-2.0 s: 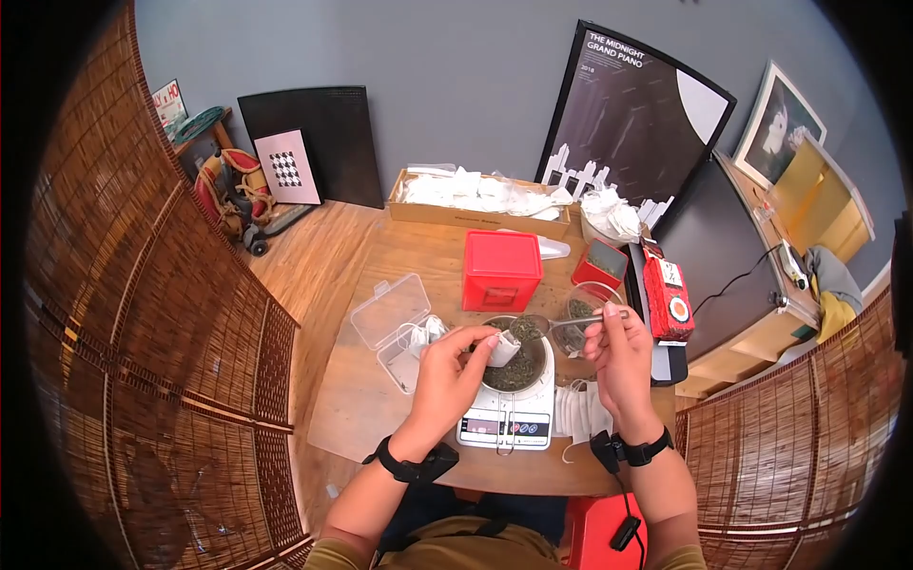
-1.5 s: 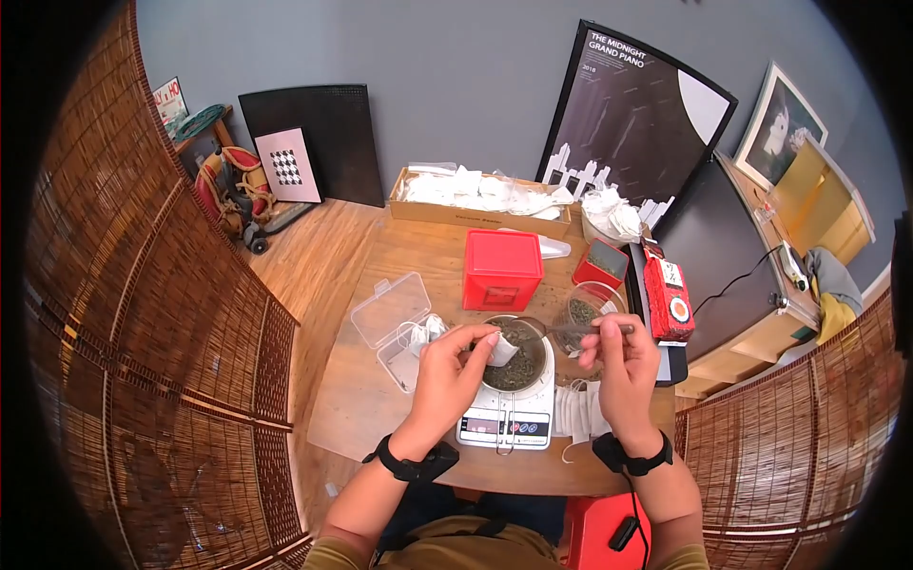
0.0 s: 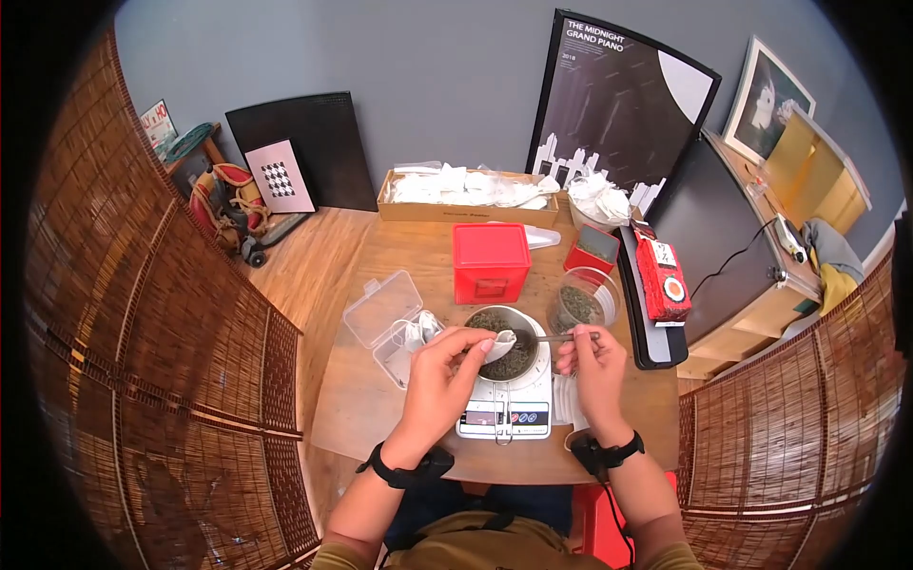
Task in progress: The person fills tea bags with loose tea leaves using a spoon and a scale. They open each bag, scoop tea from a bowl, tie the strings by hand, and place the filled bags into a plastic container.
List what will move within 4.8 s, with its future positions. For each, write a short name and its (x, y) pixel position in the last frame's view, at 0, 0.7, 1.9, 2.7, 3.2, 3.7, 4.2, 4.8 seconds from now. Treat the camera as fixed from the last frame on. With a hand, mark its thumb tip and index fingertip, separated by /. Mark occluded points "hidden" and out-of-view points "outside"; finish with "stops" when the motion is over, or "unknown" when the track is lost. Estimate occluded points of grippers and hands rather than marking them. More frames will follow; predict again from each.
metal spoon: (548, 338) (551, 329) (554, 331) (548, 339) (560, 317) (550, 327) (549, 336) (548, 340)
right hand: (577, 329)/(568, 333) (595, 318)/(583, 324) (589, 333)/(579, 328) (578, 327)/(565, 333) (605, 306)/(591, 311) (593, 321)/(579, 321) (566, 345)/(562, 339) (578, 331)/(566, 336)

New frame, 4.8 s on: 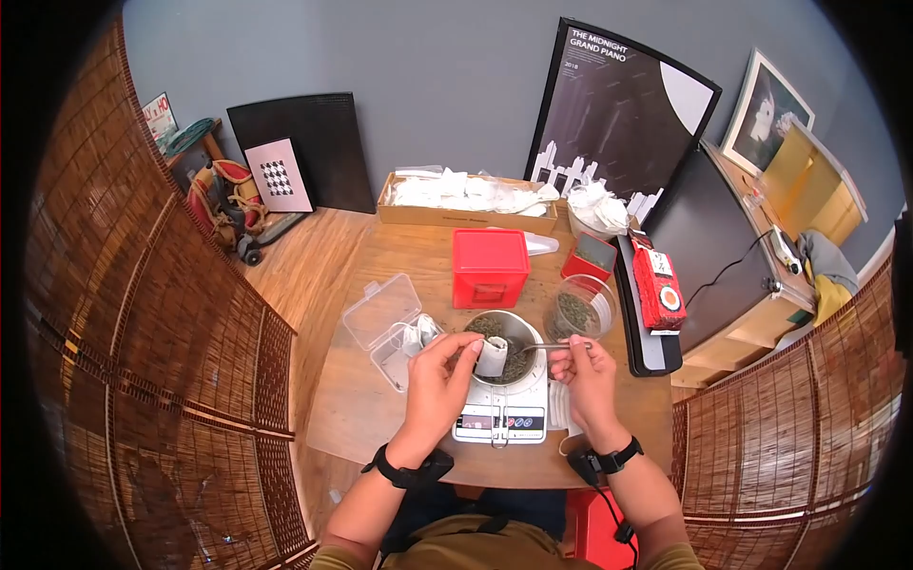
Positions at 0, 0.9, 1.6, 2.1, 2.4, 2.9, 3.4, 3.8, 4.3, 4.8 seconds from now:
metal spoon: (545, 346) (549, 330) (544, 351) (548, 345) (560, 332) (548, 343) (553, 365) (543, 366) (543, 369) (553, 362)
white drawstring tea bag: (492, 356) (492, 359) (494, 357) (493, 357) (495, 356) (495, 357) (495, 357) (495, 361) (499, 358) (411, 333)
left hand: (476, 346)/(479, 339) (482, 346)/(484, 339) (482, 347)/(483, 341) (480, 346)/(482, 340) (481, 347)/(483, 340) (483, 346)/(484, 339) (485, 345)/(487, 339) (483, 346)/(486, 339) (479, 338)/(486, 340) (380, 322)/(391, 322)
right hand: (574, 337)/(562, 342) (593, 320)/(579, 324) (558, 353)/(555, 351) (584, 337)/(573, 340) (603, 324)/(591, 327) (581, 349)/(574, 343) (577, 385)/(573, 372) (578, 383)/(573, 368) (574, 391)/(567, 377) (589, 391)/(582, 375)

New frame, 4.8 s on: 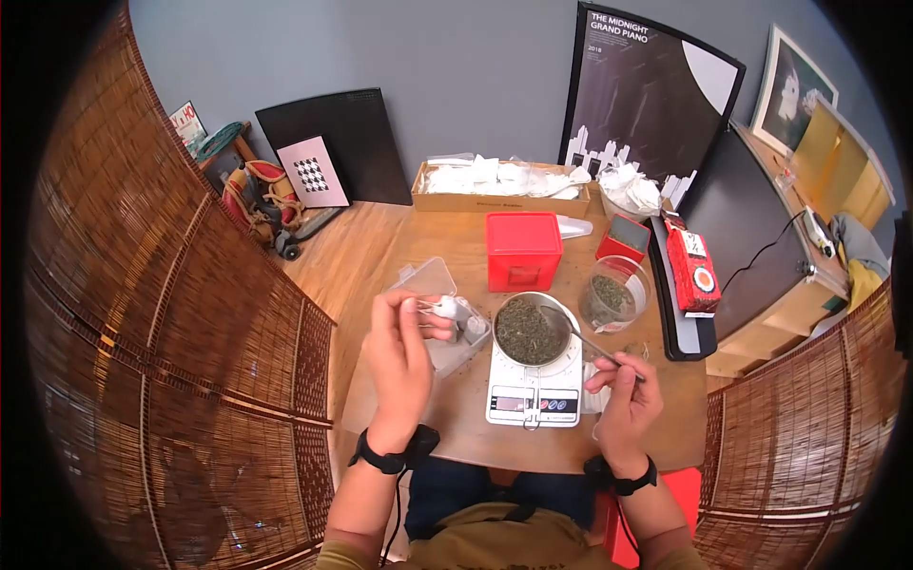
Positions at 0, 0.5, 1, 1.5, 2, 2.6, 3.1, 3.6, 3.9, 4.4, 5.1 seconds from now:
metal spoon: (585, 341) (578, 347) (572, 340) (557, 350) stops
white drawstring tea bag: (444, 312) (455, 337) (461, 333) stops
white drawstring tea bag: hidden hidden hidden (630, 377) (630, 388) (578, 393) (555, 375) (543, 361) (545, 360) (530, 365) (535, 385)
left hand: (413, 302)/(424, 302) (445, 319)/(448, 319) (451, 328)/(444, 308) (469, 348)/(458, 318) (543, 393)/(545, 365) (576, 413)/(571, 380) (552, 404)/(549, 368) (544, 393)/(545, 351) (532, 388)/(533, 371) (501, 355)/(503, 354) (501, 359)/(509, 365)
right hand: (621, 371)/(614, 355) (616, 373)/(608, 358) (588, 367)/(585, 352) (618, 379)/(630, 357) (643, 381)/(647, 375) (587, 418)/(593, 407) (567, 405)/(575, 392) (560, 387)/(571, 381) (558, 386)/(567, 375) outside (553, 390)/(550, 383)

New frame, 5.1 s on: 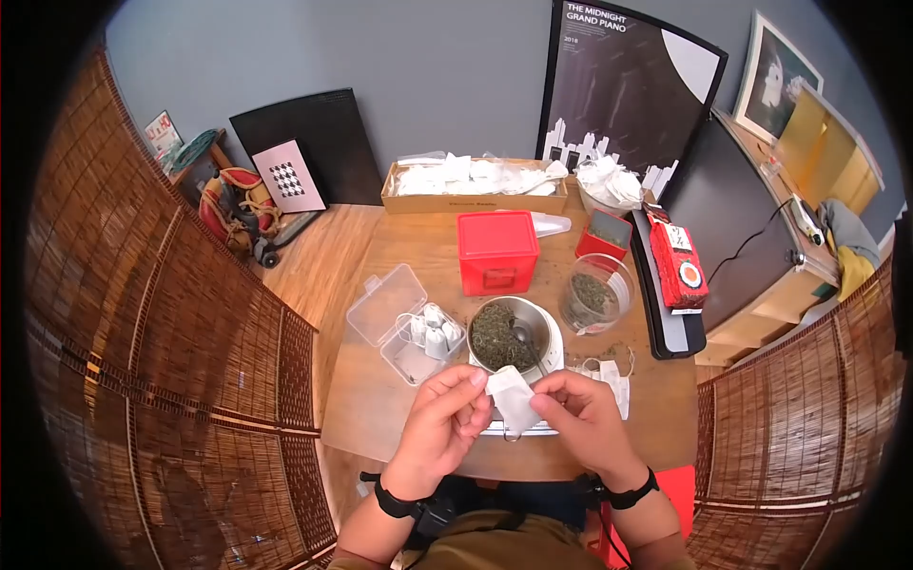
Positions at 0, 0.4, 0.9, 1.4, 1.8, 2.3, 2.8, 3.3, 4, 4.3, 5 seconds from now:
metal spoon: (534, 358) (534, 358) (534, 358) (534, 358) (534, 358) (534, 358) (534, 358) (534, 358) (549, 368) (551, 356) (553, 340)
white drawstring tea bag: (512, 399) (527, 402) (537, 397) (526, 400) (526, 397) (522, 397) (517, 389) (495, 374) (466, 344) (457, 344) (487, 352)
left hand: (473, 374)/(483, 379) (490, 383)/(498, 384) (501, 397)/(505, 388) (509, 406)/(511, 393) (515, 407)/(519, 397) (510, 400)/(518, 394) (502, 392)/(513, 379) (476, 369)/(483, 359) (433, 345)/(441, 334) (428, 346)/(433, 334) (468, 348)/(473, 334)
right hand: (531, 403)/(529, 396) (528, 415)/(526, 407) (528, 422)/(550, 373) (530, 416)/(536, 397) (524, 422)/(525, 402) (524, 419)/(526, 404) (523, 404)/(520, 387) (572, 398)/(561, 371) (581, 378)/(577, 369) (572, 362)/(569, 355) (564, 351)/(564, 342)

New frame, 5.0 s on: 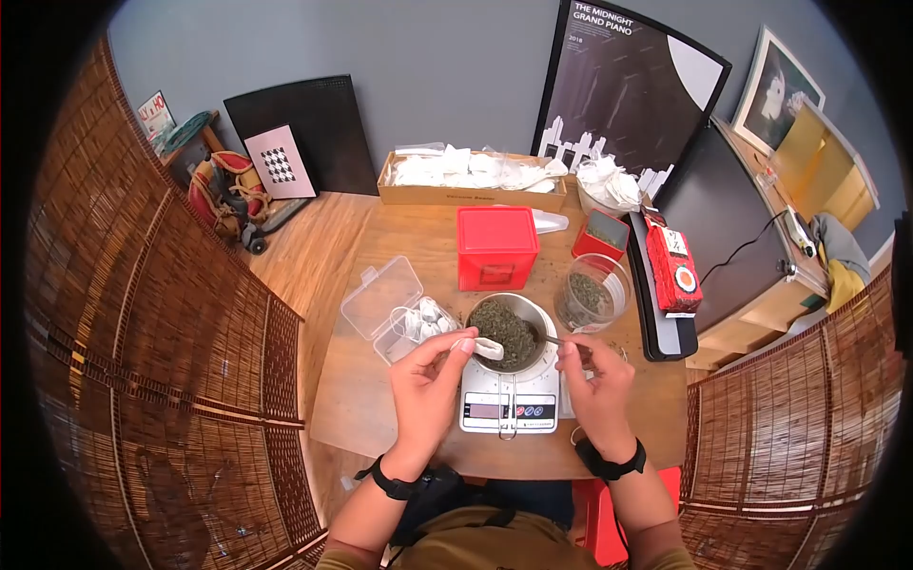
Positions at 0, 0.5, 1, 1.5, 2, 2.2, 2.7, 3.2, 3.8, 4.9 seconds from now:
metal spoon: (552, 339) (563, 333) (577, 324) (563, 329) (557, 340) (561, 340) (564, 337) (577, 328) (569, 335) (551, 363)
white drawstring tea bag: (486, 349) (505, 354) (507, 351) (506, 352) (504, 352) (506, 349) (504, 350) (507, 349) (506, 352) (485, 325)
left hand: (467, 345)/(472, 331) (491, 348)/(494, 336) (497, 346)/(500, 337) (498, 339)/(500, 330) (496, 338)/(498, 329) (494, 340)/(496, 330) (492, 342)/(494, 330) (494, 343)/(499, 332) (495, 340)/(498, 329) (470, 322)/(475, 308)
right hand: (563, 351)/(563, 342) (592, 333)/(581, 332) (620, 320)/(607, 319) (604, 325)/(594, 321) (590, 354)/(588, 341) (587, 357)/(584, 346) (578, 343)/(572, 338) (610, 327)/(600, 325) (606, 341)/(596, 333) (562, 368)/(558, 360)

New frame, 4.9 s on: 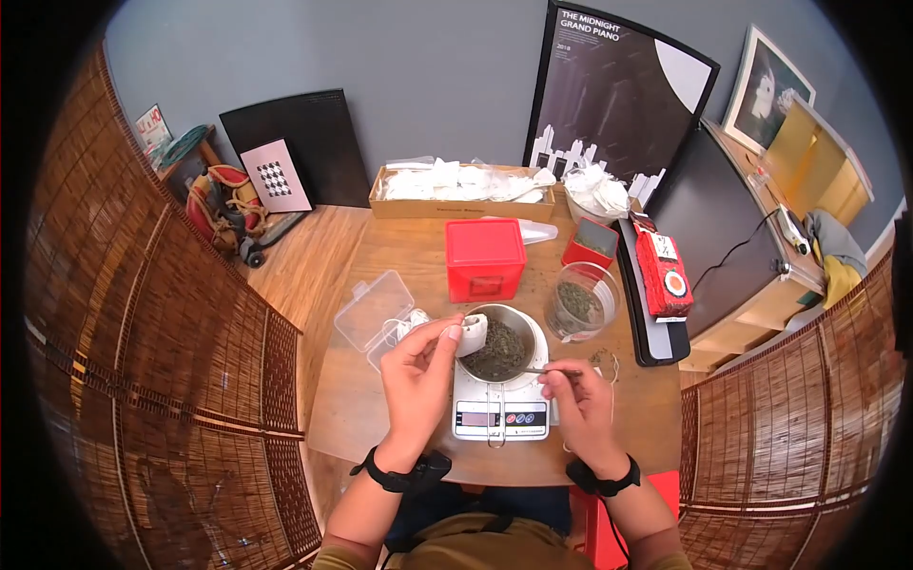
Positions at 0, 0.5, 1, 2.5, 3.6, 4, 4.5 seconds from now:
metal spoon: (534, 370) (534, 367) (510, 382) (564, 371) (558, 353) (560, 357) (576, 347)
white drawstring tea bag: (471, 335) (469, 336) (465, 346) (490, 354) (501, 344) (500, 342) (515, 344)
left hand: (456, 332)/(461, 319) (454, 334)/(458, 321) (448, 336)/(454, 322) (465, 347)/(473, 334) (484, 330)/(492, 328) (484, 327)/(493, 325) (503, 335)/(509, 327)
right hand: (549, 375)/(545, 368) (551, 372)/(548, 364) (532, 412)/(527, 394) (570, 409)/(575, 389) (574, 365)/(568, 353) (580, 366)/(573, 355) (607, 354)/(596, 347)

